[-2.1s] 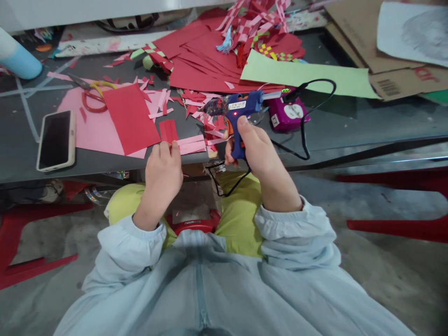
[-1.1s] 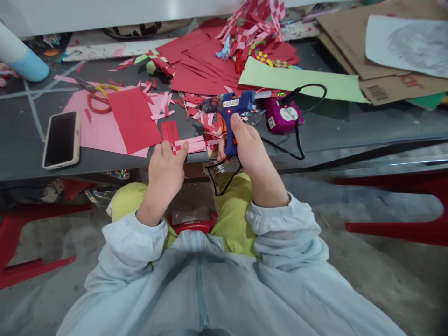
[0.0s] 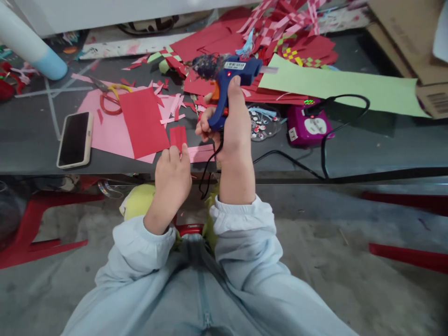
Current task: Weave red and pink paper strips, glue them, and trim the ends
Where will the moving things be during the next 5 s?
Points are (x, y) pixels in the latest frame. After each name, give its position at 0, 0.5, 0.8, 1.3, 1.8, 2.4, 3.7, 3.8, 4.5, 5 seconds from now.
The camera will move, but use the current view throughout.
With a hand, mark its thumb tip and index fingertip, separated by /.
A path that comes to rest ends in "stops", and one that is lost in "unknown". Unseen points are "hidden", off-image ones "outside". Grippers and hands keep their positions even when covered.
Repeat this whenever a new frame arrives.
left hand: (181, 167)/(183, 145) (181, 165)/(181, 143) (181, 164)/(191, 144) (182, 163)/(188, 145) (182, 164)/(182, 144) (181, 166)/(191, 148) (182, 166)/(192, 148) (182, 167)/(193, 150) (181, 164)/(187, 143) (180, 168)/(192, 148)
right hand: (243, 58)/(210, 102) (249, 61)/(208, 103) (248, 61)/(208, 103) (251, 60)/(208, 104) (246, 64)/(209, 105) (246, 65)/(207, 106) (242, 65)/(209, 110) (242, 64)/(207, 109) (239, 66)/(208, 109) (237, 66)/(206, 109)

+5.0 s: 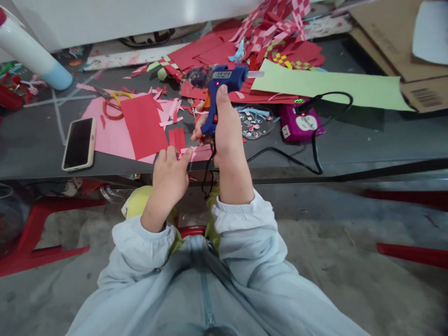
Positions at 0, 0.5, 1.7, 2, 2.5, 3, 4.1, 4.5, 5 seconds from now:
left hand: (180, 168)/(191, 149) (182, 168)/(181, 145) (181, 162)/(188, 145) (181, 167)/(190, 148) (180, 166)/(188, 148) (185, 170)/(183, 148) (182, 168)/(183, 148) (182, 168)/(192, 149) (181, 172)/(194, 152)
right hand: (226, 69)/(201, 110) (221, 74)/(201, 110) (221, 78)/(201, 110) (223, 75)/(201, 110) (221, 79)/(200, 110) (223, 73)/(201, 110) (224, 75)/(201, 111) (223, 76)/(201, 111) (227, 74)/(202, 111)

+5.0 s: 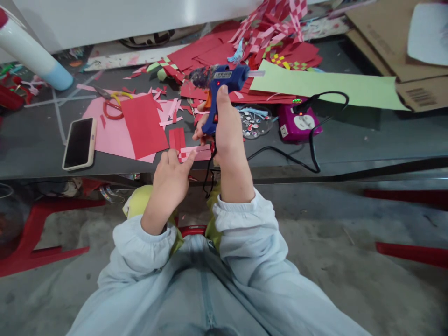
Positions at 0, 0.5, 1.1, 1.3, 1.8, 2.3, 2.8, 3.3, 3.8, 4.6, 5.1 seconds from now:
blue hot glue gun: (221, 81) (222, 80) (224, 80) (225, 80) (225, 80) (224, 79) (226, 78) (226, 78) (227, 79) (224, 102) (212, 137)
left hand: (181, 171)/(194, 152) (182, 176)/(196, 156) (170, 166)/(177, 150) (167, 162)/(173, 147) (176, 151)/(174, 136) (169, 136)/(182, 116) (168, 137)/(181, 118) (167, 142)/(175, 123) (171, 136)/(179, 122) (178, 171)/(184, 168) (185, 183)/(190, 184)
right hand: (225, 74)/(201, 110) (227, 72)/(203, 110) (230, 76)/(205, 109) (230, 76)/(205, 110) (230, 77)/(207, 109) (230, 76)/(205, 110) (232, 73)/(206, 109) (232, 72)/(206, 111) (236, 71)/(208, 110) (229, 105)/(216, 138) (211, 138)/(220, 169)

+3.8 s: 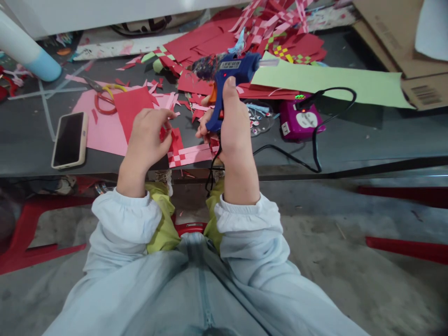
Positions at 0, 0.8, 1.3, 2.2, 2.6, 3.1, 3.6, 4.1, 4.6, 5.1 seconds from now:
blue hot glue gun: (227, 71) (225, 98) (210, 135) (205, 143) (204, 144) (205, 144) (206, 144) (206, 142) (207, 139) (217, 123)
left hand: (167, 133)/(176, 118) (174, 170)/(181, 168) (182, 183)/(187, 183) (181, 185)/(187, 187) (180, 184)/(187, 187) (181, 185)/(187, 187) (181, 184)/(187, 186) (181, 185)/(186, 187) (180, 184)/(186, 186) (174, 178)/(175, 172)
right hand: (238, 62)/(206, 106) (229, 101)/(215, 137) (209, 136)/(218, 169) (202, 147)/(217, 171) (203, 148)/(221, 175) (204, 148)/(221, 176) (205, 149)/(222, 176) (205, 147)/(222, 174) (207, 143)/(217, 169) (219, 123)/(223, 160)

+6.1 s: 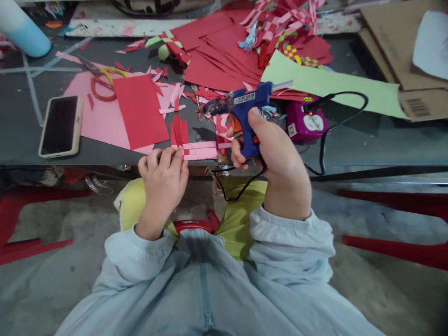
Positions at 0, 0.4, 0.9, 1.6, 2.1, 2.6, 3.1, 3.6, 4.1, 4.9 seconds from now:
blue hot glue gun: (245, 105) (246, 104) (246, 104) (248, 103) (249, 103) (274, 92) (306, 91) (321, 108) outside (372, 140)
red and pink woven paper piece: (188, 146) (188, 146) (188, 146) (187, 145) (186, 145) (185, 145) (184, 144) (182, 143) (182, 141) (182, 138)
left hand: (186, 164)/(186, 149) (186, 163)/(185, 149) (187, 163)/(184, 149) (188, 164)/(185, 147) (189, 163)/(182, 146) (187, 162)/(179, 145) (186, 160)/(178, 144) (183, 158)/(177, 142) (183, 155)/(176, 140) (184, 153)/(177, 138)
right hand: (246, 103)/(222, 130) (248, 104)/(222, 127) (247, 105)/(226, 134) (250, 103)/(227, 130) (257, 99)/(224, 128) (278, 94)/(243, 119) (315, 91)/(265, 122) (348, 105)/(286, 142) outside/(380, 132) (349, 155)/(357, 160)

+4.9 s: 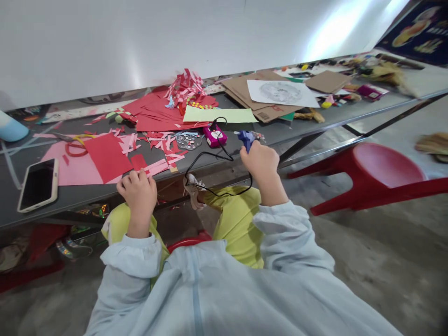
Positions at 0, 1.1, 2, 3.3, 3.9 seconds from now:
blue hot glue gun: (248, 139) (237, 136) stops
red and pink woven paper piece: (146, 168) (146, 169) (147, 173) (136, 140) (147, 143)
left hand: (150, 177)/(143, 170) (147, 180)/(142, 171) (138, 198)/(139, 194) (124, 136)/(122, 149) (139, 143)/(136, 149)
right hand: (243, 149)/(252, 151) (238, 137)/(248, 138) (156, 174)/(157, 169) (145, 136)/(153, 152) (146, 134)/(154, 143)

